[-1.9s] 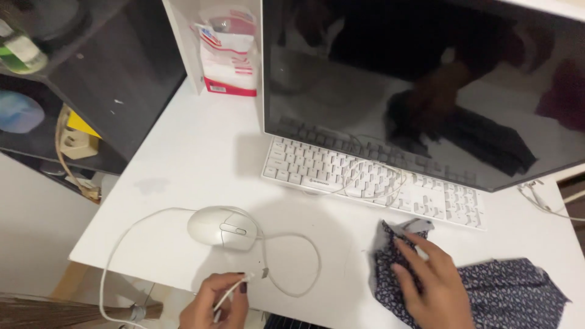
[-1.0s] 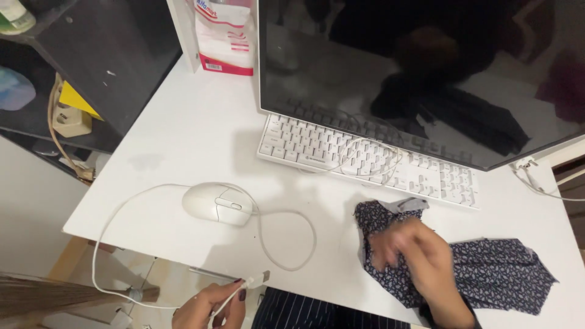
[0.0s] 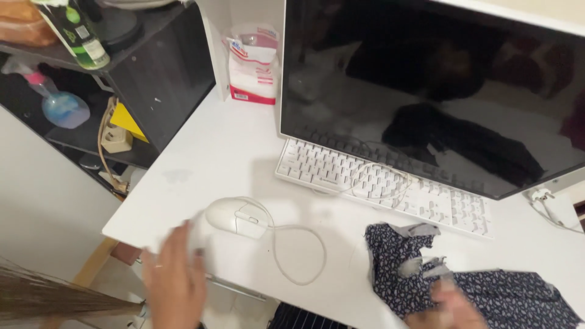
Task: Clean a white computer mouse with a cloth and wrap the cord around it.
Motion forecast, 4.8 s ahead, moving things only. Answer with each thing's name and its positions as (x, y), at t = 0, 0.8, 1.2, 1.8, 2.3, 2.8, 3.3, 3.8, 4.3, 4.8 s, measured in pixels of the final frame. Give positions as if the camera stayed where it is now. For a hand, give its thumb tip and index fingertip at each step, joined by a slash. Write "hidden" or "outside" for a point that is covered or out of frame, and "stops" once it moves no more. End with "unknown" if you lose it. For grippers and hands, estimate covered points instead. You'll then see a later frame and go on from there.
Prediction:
white wired computer mouse: (238, 218) (238, 218) (244, 222) (350, 216) (317, 212) (340, 249) (354, 248) (333, 202) (369, 242) (408, 259)
left hand: (193, 264)/(186, 225) (223, 248)/(215, 239) (246, 247)/(221, 187) (351, 231)/(346, 192) (338, 226)/(316, 190) (359, 267)/(335, 212) (369, 267)/(340, 217) (348, 220)/(317, 190) (373, 261)/(356, 210) (410, 282)/(397, 238)
right hand: (473, 307)/(465, 297) (491, 268)/(488, 261) (482, 286)/(499, 276) (312, 303)/(305, 287) (516, 274)/(544, 249) (519, 263)/(492, 190) (373, 233)/(364, 201) (358, 251)/(357, 241) (438, 260)/(445, 256) (456, 241)/(453, 232)

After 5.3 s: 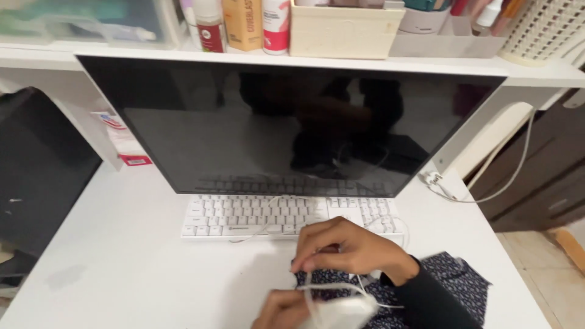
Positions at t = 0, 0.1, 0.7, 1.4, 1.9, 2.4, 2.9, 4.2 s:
white wired computer mouse: (338, 313) (317, 297) (290, 264) (354, 308) (297, 291) (301, 252) (366, 316) (290, 255)
left hand: (308, 317)/(308, 300) (312, 315)/(293, 286) (295, 284)/(278, 247) (336, 319)/(327, 308) (297, 310)/(267, 301) (298, 279)/(264, 253) (346, 323)/(340, 303) (291, 278)/(254, 258)
right hand: (309, 272)/(300, 270) (304, 268)/(294, 266) outside/(336, 320) (340, 260)/(338, 254) (326, 283)/(325, 274) (350, 326)/(350, 308) (366, 296)/(374, 279) (404, 309)/(404, 296)

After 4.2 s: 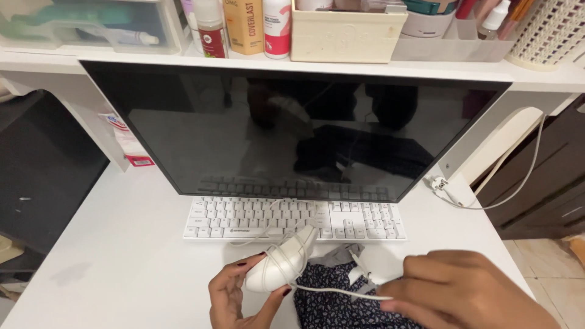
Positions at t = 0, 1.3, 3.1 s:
white wired computer mouse: (282, 260) (229, 273) (270, 277)
left hand: (284, 284)/(246, 264) outside/(216, 304) unknown
right hand: (393, 316)/(394, 303) (314, 268)/(327, 258) (350, 284)/(327, 266)

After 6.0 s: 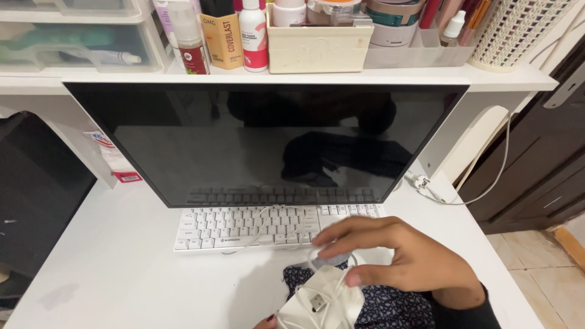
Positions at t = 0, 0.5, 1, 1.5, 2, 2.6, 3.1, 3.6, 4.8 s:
white wired computer mouse: (322, 302) (291, 289) (293, 284) (286, 280) (228, 269) (221, 235) (225, 226) stops
dark floral cloth: (388, 306) (388, 306) (388, 306) (388, 306) (388, 306) (388, 306) (388, 306) (337, 294) (104, 240)
right hand: (347, 282)/(325, 254) (320, 288)/(309, 237) (322, 269)/(319, 256) (306, 280)/(294, 265) (296, 257)/(278, 250) (243, 260)/(245, 228) (247, 241)/(257, 214) outside/(324, 313) (97, 232)/(109, 209)

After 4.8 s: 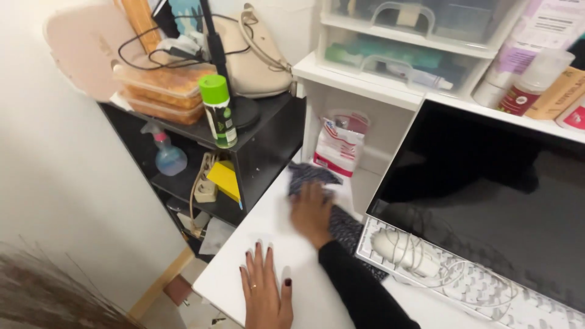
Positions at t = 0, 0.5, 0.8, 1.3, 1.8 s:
dark floral cloth: (336, 218) (326, 203) (319, 202) (321, 207) (322, 207)
right hand: (293, 197)/(306, 182) (292, 186)/(292, 178) (273, 187)/(283, 169) stops

